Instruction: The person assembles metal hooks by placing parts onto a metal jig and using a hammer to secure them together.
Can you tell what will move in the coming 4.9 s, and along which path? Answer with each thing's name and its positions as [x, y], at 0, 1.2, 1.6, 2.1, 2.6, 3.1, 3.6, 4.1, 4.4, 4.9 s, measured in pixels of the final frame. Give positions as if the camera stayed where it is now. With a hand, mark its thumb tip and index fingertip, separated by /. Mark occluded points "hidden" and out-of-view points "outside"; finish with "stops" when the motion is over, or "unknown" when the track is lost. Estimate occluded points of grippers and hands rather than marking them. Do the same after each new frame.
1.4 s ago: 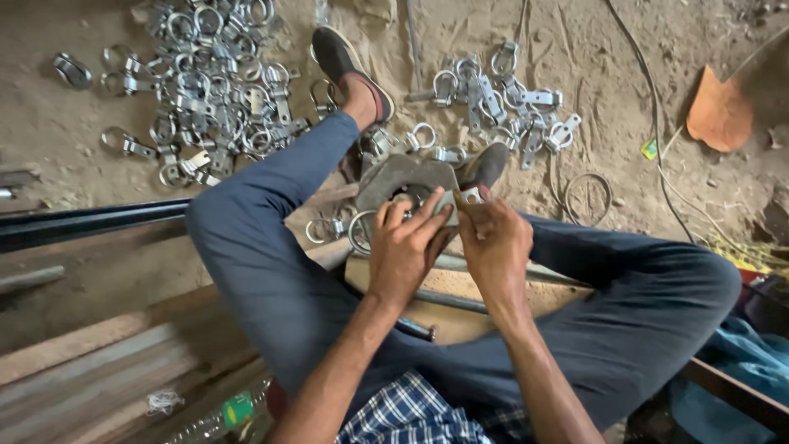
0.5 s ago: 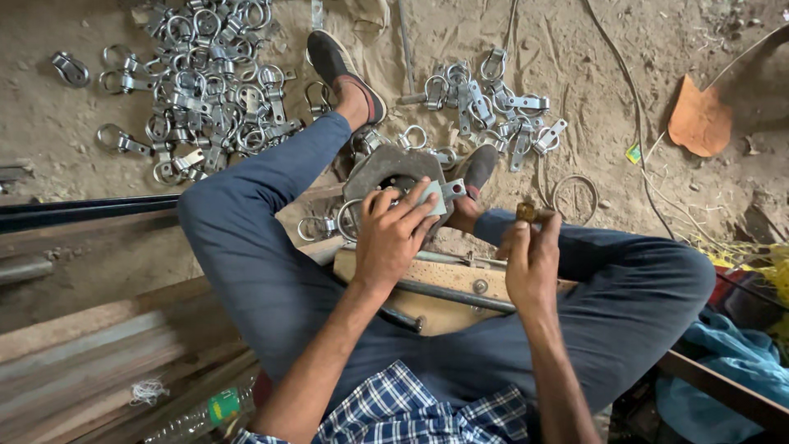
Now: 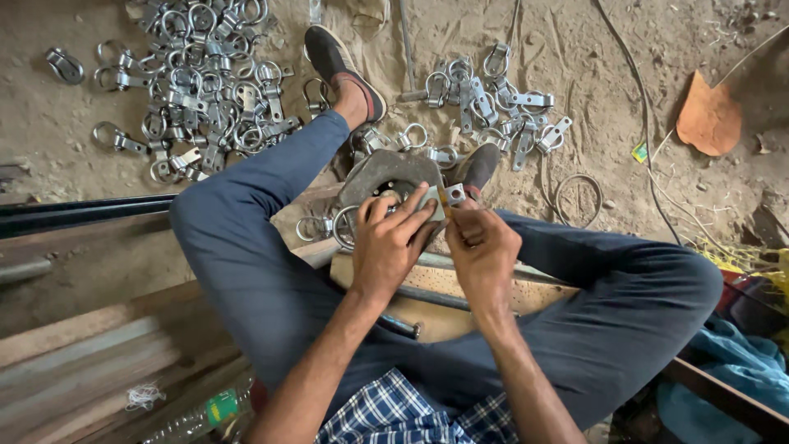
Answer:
steel chisel: [392, 324] [392, 324] [392, 324] [392, 324] [392, 324] [406, 329] [420, 334] [420, 331] [413, 299] [320, 229]
small yellow blade: [444, 201] [445, 204] [435, 186] [435, 184] [514, 266] [513, 279] [653, 416] hidden hidden hidden
small flat metal plate: [429, 205] [429, 206] [424, 204] [423, 207] [432, 216] [465, 271] [629, 415] hidden hidden hidden
left hand: [433, 226]/[433, 203] [434, 226]/[430, 206] [434, 226]/[430, 205] [437, 227]/[432, 206] [439, 238]/[434, 206] [458, 322]/[459, 272] [417, 345]/[425, 331] [405, 337]/[417, 324] [418, 306]/[422, 287] [353, 229]/[334, 222]
right hand: [452, 219]/[456, 212] [446, 207]/[452, 200] [448, 213]/[457, 204] [445, 209]/[452, 204] [517, 272]/[518, 259] [518, 291]/[516, 268] [647, 428]/[664, 422] [696, 415]/[704, 400] [498, 313]/[500, 285] [430, 316]/[427, 289]

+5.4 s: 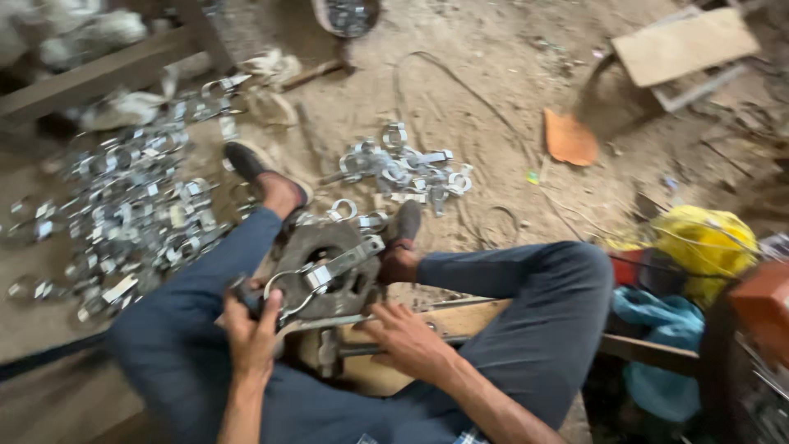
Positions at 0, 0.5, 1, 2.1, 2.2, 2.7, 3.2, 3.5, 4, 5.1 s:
steel hammer: [367, 349] [364, 358] [364, 358] [425, 293] [446, 267] [480, 255] [468, 260] [465, 257] [457, 259] [458, 309]
steel chisel: [250, 300] [245, 306] [248, 304] [244, 283] [276, 274] [317, 264] [317, 263] [324, 260] [333, 255] [346, 270]
left hand: [276, 293]/[259, 288] [265, 293]/[259, 296] [264, 295]/[261, 291] [234, 288]/[217, 263] [279, 273]/[258, 249] [327, 264]/[319, 252] [331, 265]/[322, 251] [334, 259]/[328, 244] [344, 257]/[340, 242] [358, 272]/[348, 260]
right hand: [374, 363]/[361, 325] [376, 372]/[355, 332] [374, 373]/[353, 337] [429, 309]/[425, 309] [452, 283]/[437, 294] [482, 261]/[464, 263] [471, 264]/[455, 267] [471, 262]/[452, 267] [465, 265]/[445, 274] [471, 319]/[459, 312]

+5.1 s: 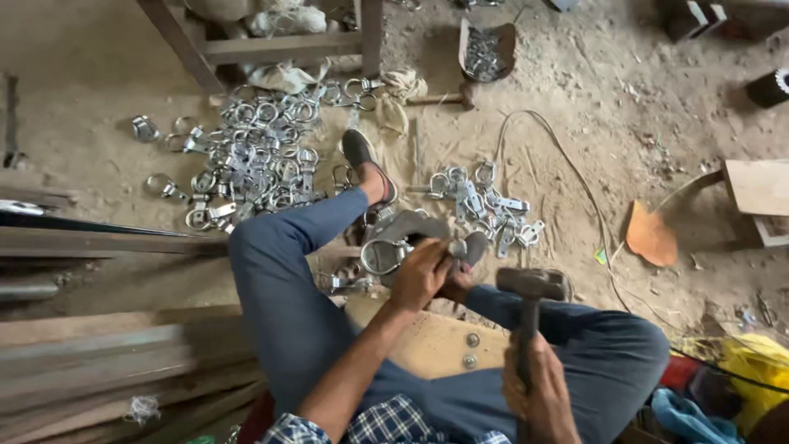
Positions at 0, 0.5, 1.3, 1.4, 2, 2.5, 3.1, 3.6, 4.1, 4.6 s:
steel hammer: [529, 323] [570, 347] [559, 337] [558, 337] [556, 334] [555, 330] [553, 327] [553, 326] [553, 324] [545, 324]
steel chisel: [449, 248] [443, 231] [448, 229] [447, 229] [445, 230] [442, 230] [435, 231] [434, 231] [434, 231] [443, 234]
left hand: [456, 255]/[453, 240] [454, 234]/[454, 223] [457, 232]/[456, 225] [457, 232]/[455, 225] [455, 234]/[452, 224] [455, 233]/[452, 226] [450, 235]/[445, 221] [448, 234]/[445, 222] [448, 237]/[446, 225] [453, 239]/[454, 225]
right hand: [536, 338]/[531, 325] [579, 354]/[552, 356] [570, 343]/[542, 347] [569, 342]/[542, 346] [566, 338]/[539, 343] [566, 335]/[538, 339] [565, 331]/[537, 335] [564, 330]/[538, 335] [564, 328]/[537, 332] [559, 329]/[528, 333]

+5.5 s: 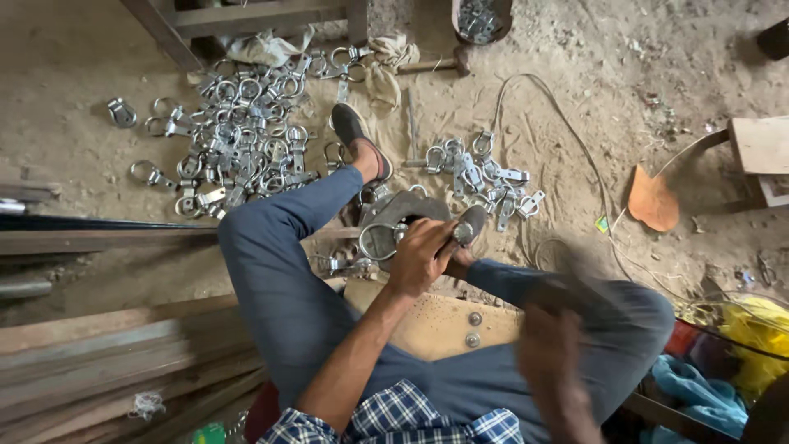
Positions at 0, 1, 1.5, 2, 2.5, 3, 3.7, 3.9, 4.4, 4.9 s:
steel hammer: [567, 302] [490, 246] [478, 246] [463, 247] [469, 232] [511, 250] [551, 273] stops
steel chisel: [455, 236] [374, 206] [337, 198] [345, 193] [345, 206] [304, 241] [317, 242] [309, 229] [389, 223] [404, 233]
left hand: [455, 241]/[453, 218] [384, 208]/[387, 206] [329, 194]/[338, 191] [339, 186]/[347, 187] [336, 199]/[343, 193] [310, 243]/[323, 244] [347, 238]/[326, 235] [323, 221]/[314, 221] [406, 230]/[403, 219] [419, 238]/[418, 226]
right hand: [503, 282]/[505, 283] [456, 263]/[469, 249] [436, 267]/[463, 256] [421, 268]/[444, 242] [433, 251]/[453, 234] [501, 261]/[494, 276] [545, 284]/[543, 304] [547, 285]/[540, 298] stops

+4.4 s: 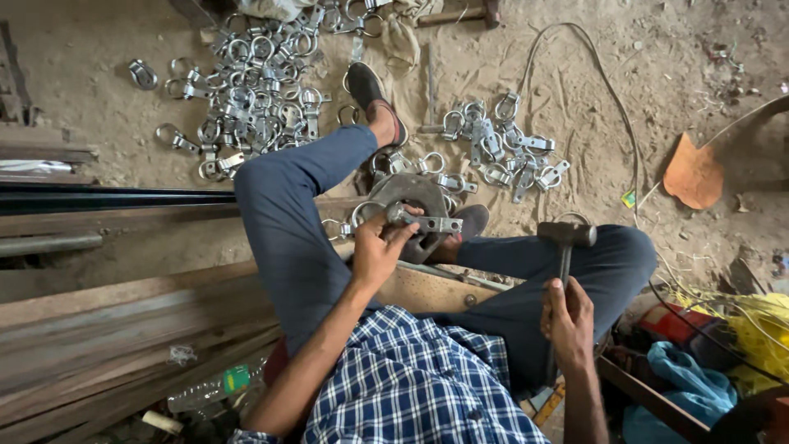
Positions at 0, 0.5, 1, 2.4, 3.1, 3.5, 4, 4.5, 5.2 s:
steel hammer: [563, 271] [565, 271] [568, 273] [712, 367] [555, 313] [550, 305] stops
steel chisel: [402, 218] [415, 228] [417, 229] [453, 225] [433, 218] [423, 218] stops
left hand: [417, 226]/[415, 215] [430, 233]/[430, 221] [432, 235]/[432, 221] [454, 233]/[457, 212] [441, 219]/[443, 204] [437, 221]/[438, 209] stops
right hand: [555, 279]/[544, 289] [558, 280]/[545, 290] [560, 281]/[548, 291] [536, 308]/[545, 288] [553, 321]/[537, 331] [548, 315]/[531, 324] stops

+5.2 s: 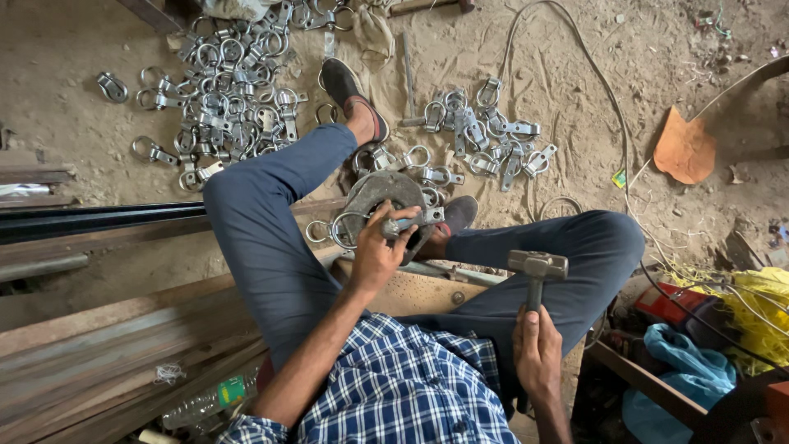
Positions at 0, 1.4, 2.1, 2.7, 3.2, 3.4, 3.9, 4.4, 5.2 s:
steel hammer: [534, 298] [487, 250] [553, 300] [545, 296] [546, 293] [545, 293] [501, 276] [458, 262] [540, 296]
steel chisel: [398, 226] [430, 218] [391, 221] [395, 224] [399, 223] [403, 224] [420, 223] [419, 223] [396, 231]
left hand: [416, 226]/[416, 213] [431, 233]/[434, 209] [409, 224]/[404, 208] [415, 224]/[411, 210] [418, 225]/[414, 210] [420, 225]/[416, 211] [423, 229]/[424, 211] [428, 233]/[429, 208] [413, 231]/[408, 215]
right hand: [533, 309]/[516, 321] [486, 275]/[507, 254] [556, 311]/[530, 316] [550, 309]/[524, 313] [550, 306]/[524, 315] [548, 305]/[523, 315] [501, 298]/[503, 305] [459, 284]/[476, 261] [539, 311]/[521, 318]

